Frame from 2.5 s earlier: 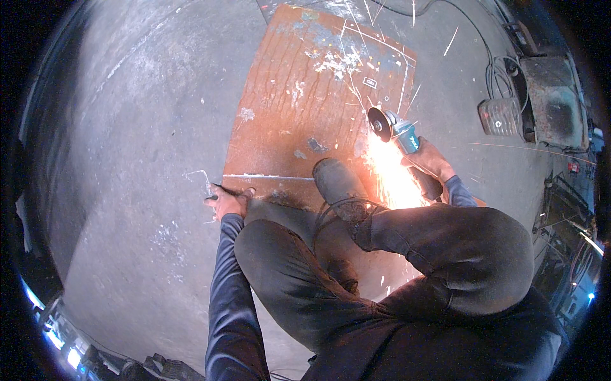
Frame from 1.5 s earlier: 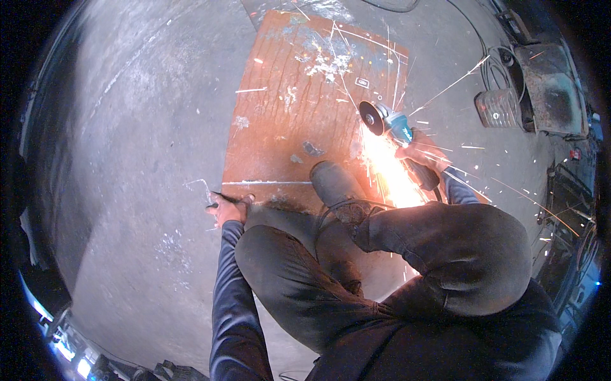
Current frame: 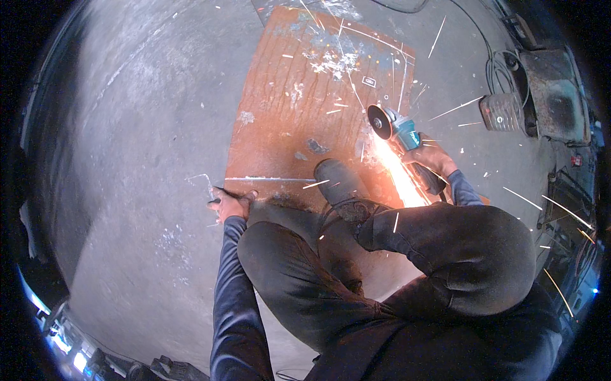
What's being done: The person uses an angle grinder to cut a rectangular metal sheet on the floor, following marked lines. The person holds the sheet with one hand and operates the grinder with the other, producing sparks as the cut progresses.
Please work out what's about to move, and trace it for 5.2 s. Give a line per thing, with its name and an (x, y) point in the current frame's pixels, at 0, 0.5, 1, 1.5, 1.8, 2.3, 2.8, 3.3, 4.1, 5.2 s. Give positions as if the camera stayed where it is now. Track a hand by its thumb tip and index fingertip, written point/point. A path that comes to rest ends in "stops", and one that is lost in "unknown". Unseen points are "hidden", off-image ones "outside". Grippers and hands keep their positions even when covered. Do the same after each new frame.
teal angle grinder: (407, 135) (406, 135) (403, 132) (395, 126) (400, 126) stops
right hand: (405, 159)/(409, 141) (405, 160)/(411, 143) (402, 156)/(410, 137) (399, 150)/(406, 133) (397, 150)/(405, 132) (399, 152)/(407, 136) (401, 155)/(407, 138) (399, 157)/(406, 139) (398, 149)/(405, 131) (399, 154)/(405, 138)

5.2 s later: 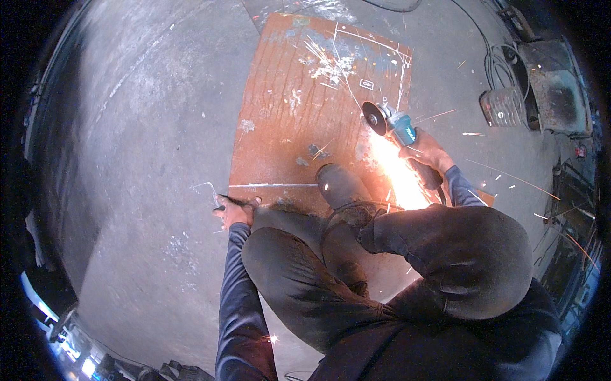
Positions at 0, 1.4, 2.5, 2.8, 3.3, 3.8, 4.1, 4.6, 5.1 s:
teal angle grinder: (403, 130) (404, 123) (401, 128) (403, 122) (400, 119) (401, 118) (401, 119) (404, 122) (402, 124)
right hand: (402, 156)/(408, 139) (398, 145)/(407, 132) (401, 153)/(408, 135) (402, 145)/(403, 129) (398, 144)/(407, 125) (397, 144)/(405, 129) (399, 141)/(404, 126) (402, 145)/(409, 128) (401, 148)/(405, 130)

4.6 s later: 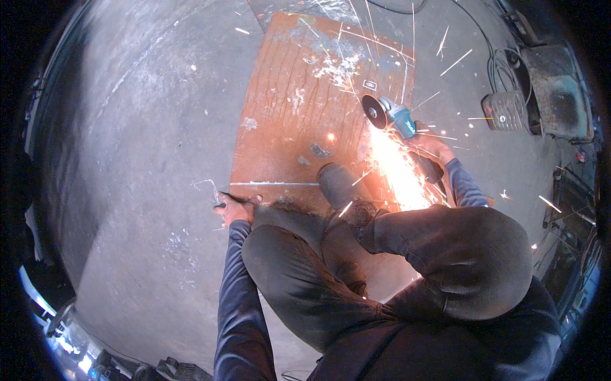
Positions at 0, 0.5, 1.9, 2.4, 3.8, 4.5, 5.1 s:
teal angle grinder: (403, 124) (401, 126) (399, 119) (398, 123) (393, 114) (394, 115) (398, 116)
right hand: (400, 147)/(407, 130) (400, 149)/(403, 131) (395, 144)/(399, 130) (397, 147)/(400, 135) (393, 139)/(398, 120) stops

